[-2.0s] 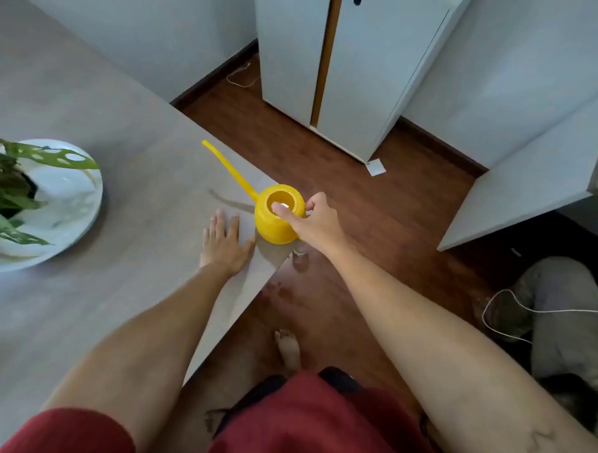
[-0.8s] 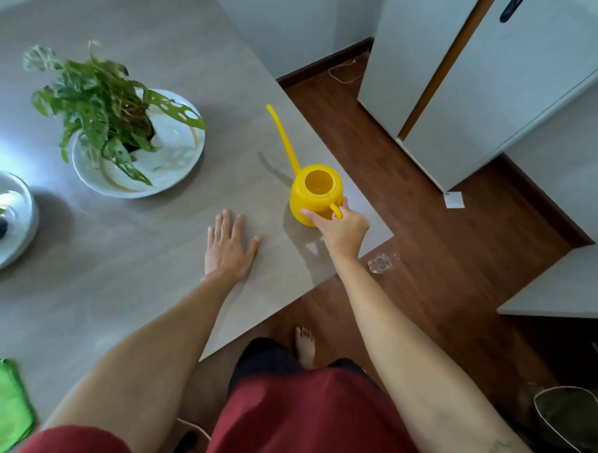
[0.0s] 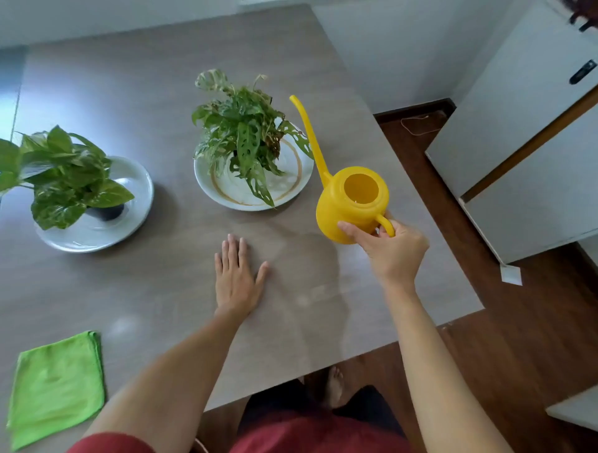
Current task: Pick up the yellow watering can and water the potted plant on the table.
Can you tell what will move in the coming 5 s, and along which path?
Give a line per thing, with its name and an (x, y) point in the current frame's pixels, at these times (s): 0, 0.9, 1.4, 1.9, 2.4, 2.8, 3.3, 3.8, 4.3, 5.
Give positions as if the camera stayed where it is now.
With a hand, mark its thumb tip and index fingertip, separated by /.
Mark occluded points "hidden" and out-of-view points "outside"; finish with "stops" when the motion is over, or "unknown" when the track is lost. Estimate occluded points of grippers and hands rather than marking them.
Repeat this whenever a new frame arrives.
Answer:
yellow watering can: (352, 204) (325, 191) (321, 197) (317, 200) (308, 203) (305, 199) (297, 190) (290, 176) (291, 165) (296, 158)
right hand: (341, 221)/(368, 233) (318, 210)/(356, 227) (310, 215)/(353, 230) (305, 216)/(353, 231) (297, 219)/(342, 233) (296, 215)/(334, 223) (289, 206)/(327, 214) (281, 190)/(321, 201) (279, 177)/(325, 191) (283, 171)/(326, 177)

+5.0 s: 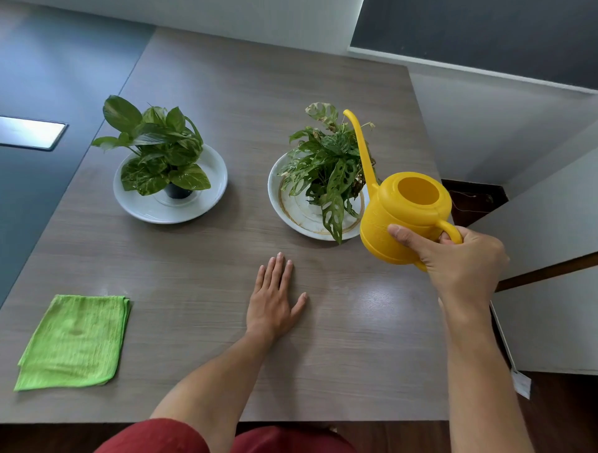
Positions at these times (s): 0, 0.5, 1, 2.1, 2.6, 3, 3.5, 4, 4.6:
yellow watering can: (405, 216) (410, 218) (416, 224) (421, 233) (423, 238) (425, 242) (423, 243) (423, 239) (422, 233)
right hand: (394, 225)/(423, 242) (398, 228)/(427, 244) (403, 233)/(432, 251) (410, 245)/(440, 260) (411, 251)/(441, 270) (413, 254)/(445, 277) (411, 255)/(445, 278) (413, 252)/(444, 271) (411, 244)/(438, 262)

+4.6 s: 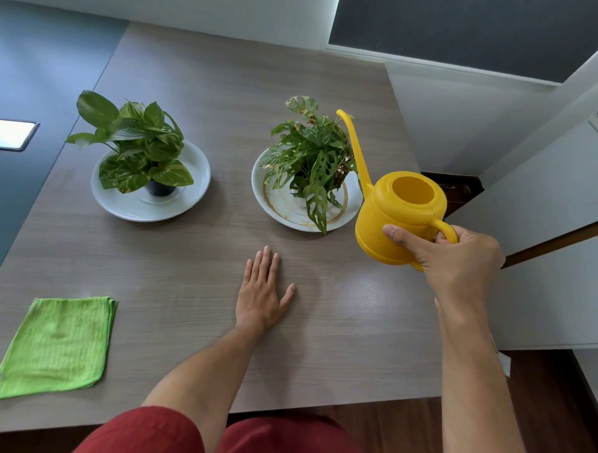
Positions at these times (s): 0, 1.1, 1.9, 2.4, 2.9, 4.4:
yellow watering can: (400, 216) (394, 204) (360, 201) (243, 201) (196, 189) (177, 184)
left hand: (292, 282)/(273, 252) (292, 283)/(273, 253) (263, 278)/(241, 255) (183, 292)/(158, 272) (189, 290)/(164, 267) (188, 290)/(162, 266)
right hand: (390, 226)/(416, 243) (383, 210)/(411, 228) (350, 219)/(381, 232) (228, 223)/(278, 233) (179, 204)/(226, 215) (160, 198)/(218, 211)

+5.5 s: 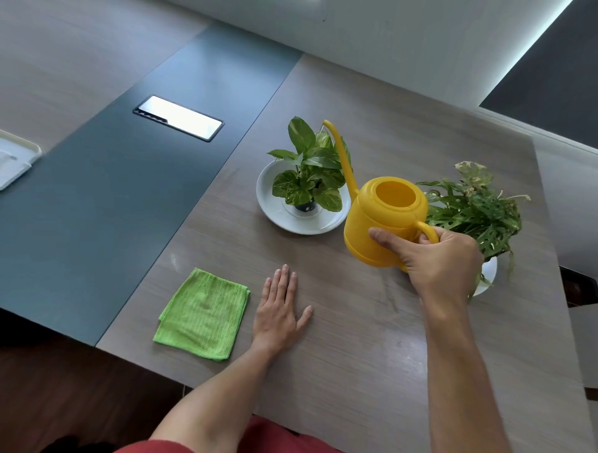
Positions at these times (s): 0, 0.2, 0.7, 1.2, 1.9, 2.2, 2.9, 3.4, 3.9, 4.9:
yellow watering can: (385, 219) (385, 219) (385, 219) (387, 218) (393, 217) (397, 220) (404, 228) (408, 228) (399, 219) (387, 218)
right hand: (373, 225)/(407, 248) (372, 225)/(409, 252) (373, 226)/(409, 251) (374, 224)/(416, 250) (379, 221)/(421, 249) (383, 226)/(421, 253) (389, 234)/(425, 254) (391, 233)/(439, 261) (383, 222)/(425, 249) (370, 222)/(407, 241)

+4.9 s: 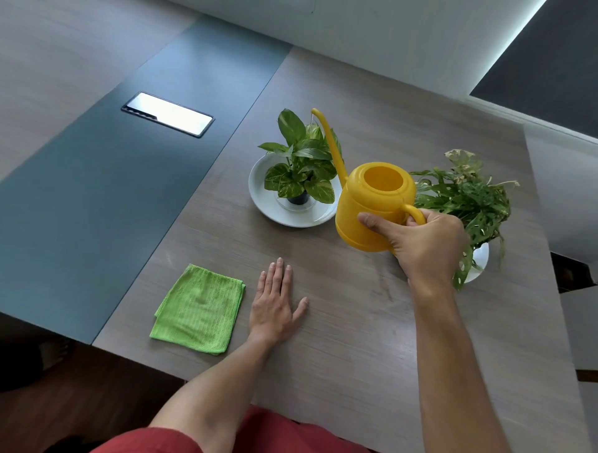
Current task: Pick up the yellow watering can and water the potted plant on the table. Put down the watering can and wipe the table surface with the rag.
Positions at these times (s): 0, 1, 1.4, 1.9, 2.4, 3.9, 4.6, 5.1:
yellow watering can: (376, 205) (380, 216) (436, 271) (542, 410) outside stops
green folded rag: (199, 309) (199, 309) (199, 309) (199, 309) (199, 309) (199, 309) (209, 248) (218, 221)
left hand: (305, 298)/(286, 268) (305, 298)/(285, 269) (330, 308)/(312, 278) (453, 390)/(432, 347) (472, 411)/(447, 362) (266, 312)/(249, 289) (240, 250)/(238, 227) (250, 222)/(246, 203)
right hand: (359, 210)/(397, 228) (370, 238)/(405, 264) (436, 302)/(462, 324) (564, 451)/outside outside (312, 312)/(328, 293) (279, 295)/(294, 273) (282, 295)/(295, 272)

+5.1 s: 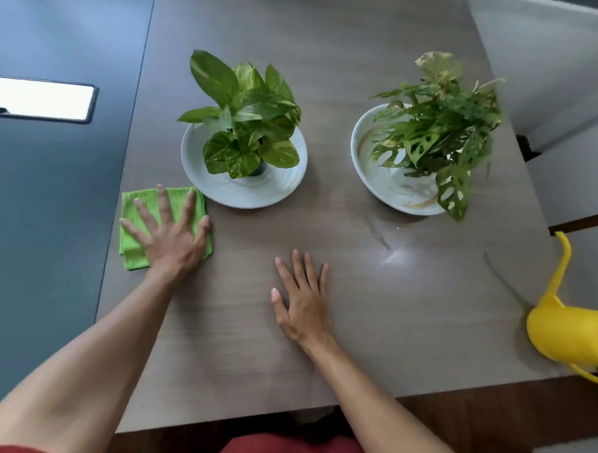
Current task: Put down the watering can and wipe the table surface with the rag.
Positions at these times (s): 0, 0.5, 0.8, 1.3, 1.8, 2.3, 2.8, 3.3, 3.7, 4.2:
green folded rag: (164, 227) (248, 253) (306, 249) (390, 247) (421, 249) (442, 259) (462, 242) (496, 241) (444, 289) (478, 217)
left hand: (206, 217)/(191, 194) (290, 249)/(278, 221) (349, 246)/(335, 219) (435, 245)/(419, 220) (422, 252)/(403, 229) (381, 248)/(370, 224) stops
right hand: (276, 289)/(281, 258) (418, 292)/(430, 276) (464, 289)/(481, 275) (479, 290)/(483, 274) (455, 247)/(461, 233) (429, 248)/(433, 229) (449, 225)/(458, 211) (481, 224)/(492, 213) (432, 278)/(438, 254) (460, 201)/(468, 188)

